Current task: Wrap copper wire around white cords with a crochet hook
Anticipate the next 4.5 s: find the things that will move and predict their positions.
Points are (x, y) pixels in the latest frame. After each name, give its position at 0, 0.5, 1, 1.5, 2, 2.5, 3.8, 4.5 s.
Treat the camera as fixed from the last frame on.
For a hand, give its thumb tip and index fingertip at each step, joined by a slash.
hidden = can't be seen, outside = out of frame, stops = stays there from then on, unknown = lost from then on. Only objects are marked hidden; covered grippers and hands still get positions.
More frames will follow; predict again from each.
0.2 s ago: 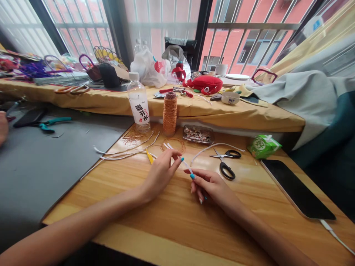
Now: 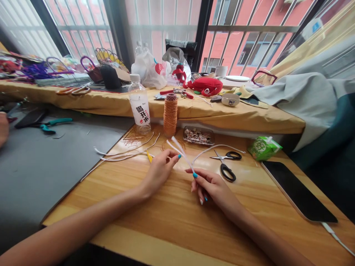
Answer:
bundle of white cords: (190, 166) (188, 165) (188, 166) (187, 172) (191, 164) (189, 166) (197, 169) (193, 172)
left hand: (180, 156)/(179, 158) (181, 156)/(180, 158) (183, 162)/(182, 165) (184, 166)/(183, 165) (184, 165)/(188, 164) (181, 160)/(185, 160) (186, 171)/(196, 169) (193, 174)/(193, 175)
right hand: (193, 174)/(184, 170) (192, 175)/(185, 173) (191, 177)/(183, 174) (189, 181)/(181, 174) (194, 172)/(188, 170) (193, 174)/(188, 174) (202, 167)/(198, 164) (196, 170)/(191, 174)

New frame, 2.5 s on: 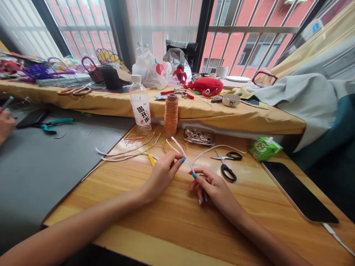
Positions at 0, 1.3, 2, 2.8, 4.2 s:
bundle of white cords: (190, 166) (198, 170) (194, 173) (195, 178) (190, 175)
left hand: (182, 160)/(186, 160) (187, 171)/(197, 170) (194, 174)/(194, 176) (193, 174)/(192, 168) (190, 165)/(185, 167)
right hand: (194, 175)/(189, 174) (203, 167)/(199, 165) (197, 171)/(192, 174) (195, 171)/(192, 173) (191, 182)/(187, 192)

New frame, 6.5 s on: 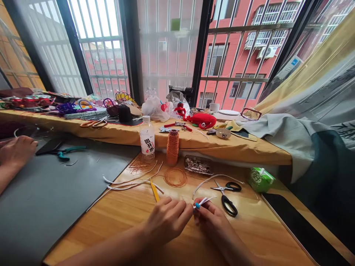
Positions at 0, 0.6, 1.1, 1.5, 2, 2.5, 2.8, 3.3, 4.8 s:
bundle of white cords: (197, 205) (198, 205) (196, 212) (194, 226) (194, 209) (189, 207) (190, 207) hidden hidden
left hand: (190, 213)/(191, 209) (192, 216)/(193, 214) (196, 218)/(193, 217) (192, 225)/(199, 216) (192, 210)/(191, 209) (192, 200)/(191, 201) (189, 200)/(190, 204) (189, 206)/(191, 207) (193, 207)/(193, 208)
right hand: (197, 205)/(194, 205) (196, 205)/(194, 206) (194, 209)/(192, 216) (190, 224)/(193, 233) (200, 210)/(191, 200) (191, 214)/(187, 216) (192, 213)/(184, 210) (193, 212)/(184, 213) (193, 206)/(192, 218)

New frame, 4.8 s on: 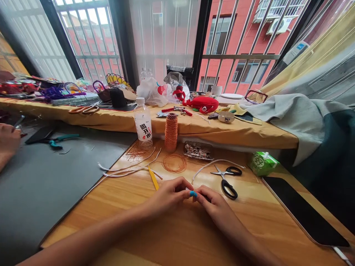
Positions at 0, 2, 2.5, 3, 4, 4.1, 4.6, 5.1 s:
bundle of white cords: hidden (200, 185) (200, 185) (198, 186) (197, 188) (198, 187) (202, 184) (217, 175)
strand of copper wire: hidden hidden hidden hidden hidden hidden (173, 144) (181, 145)
right hand: (193, 191)/(192, 202) (199, 185)/(200, 198) (198, 186)/(200, 199) (196, 187)/(199, 199) (197, 188)/(198, 200) (197, 188)/(198, 200) (200, 185)/(198, 193) (214, 174)/(213, 174)

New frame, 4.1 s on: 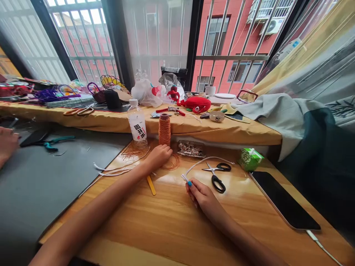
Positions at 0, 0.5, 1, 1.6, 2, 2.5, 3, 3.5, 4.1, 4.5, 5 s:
bundle of white cords: (188, 183) (192, 179) (205, 170) (194, 186) (197, 177) (188, 180) (187, 180) (191, 178) (185, 187) (187, 182) (191, 179)
strand of copper wire: hidden (166, 143) (167, 143) (185, 169) (182, 171) (183, 174) (208, 201) (194, 197) (203, 198) (189, 182) (198, 193)
left hand: (169, 154)/(169, 156) (158, 127)/(160, 125) (132, 99)/(127, 97) (185, 157)/(189, 156) (178, 148)/(178, 145) (183, 168)/(184, 175) (187, 181)/(191, 168) (189, 186)/(190, 174) (183, 181)/(184, 185) (183, 178)/(182, 183) (187, 189)/(191, 193)
right hand: (187, 183)/(189, 194) (190, 180)/(188, 188) (203, 170)/(202, 170) (192, 186)/(189, 195) (195, 176)/(193, 180) (186, 182)/(182, 187) (189, 182)/(182, 181) (192, 176)/(190, 180) (189, 183)/(187, 189) (192, 184)/(189, 185) (192, 175)/(192, 185)

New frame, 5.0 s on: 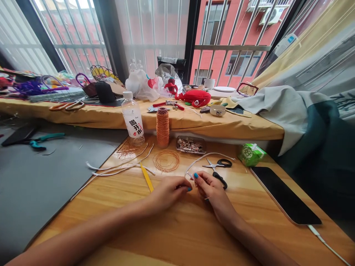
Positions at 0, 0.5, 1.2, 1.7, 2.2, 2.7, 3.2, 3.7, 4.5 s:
bundle of white cords: (193, 178) (183, 184) (196, 178) (190, 186) (193, 182) (193, 185) (188, 186) (182, 190) (188, 185)
strand of copper wire: (200, 192) (201, 204) (194, 184) (190, 181) (187, 178) (188, 181) stops
left hand: (188, 188)/(192, 192) (180, 181)/(179, 182) (187, 194)/(189, 197) (187, 184)/(186, 189) (184, 184)/(185, 189) (185, 189)/(188, 190) (181, 185)/(180, 187) (178, 178)/(178, 181) (182, 184)/(185, 186)
right hand: (194, 174)/(194, 184) (188, 189)/(184, 194) (197, 173)/(197, 175) (189, 182)/(193, 183) (192, 179)/(197, 177) (190, 179)/(197, 179) (187, 185)/(192, 184) (185, 188)/(191, 187) (187, 182)/(189, 177)

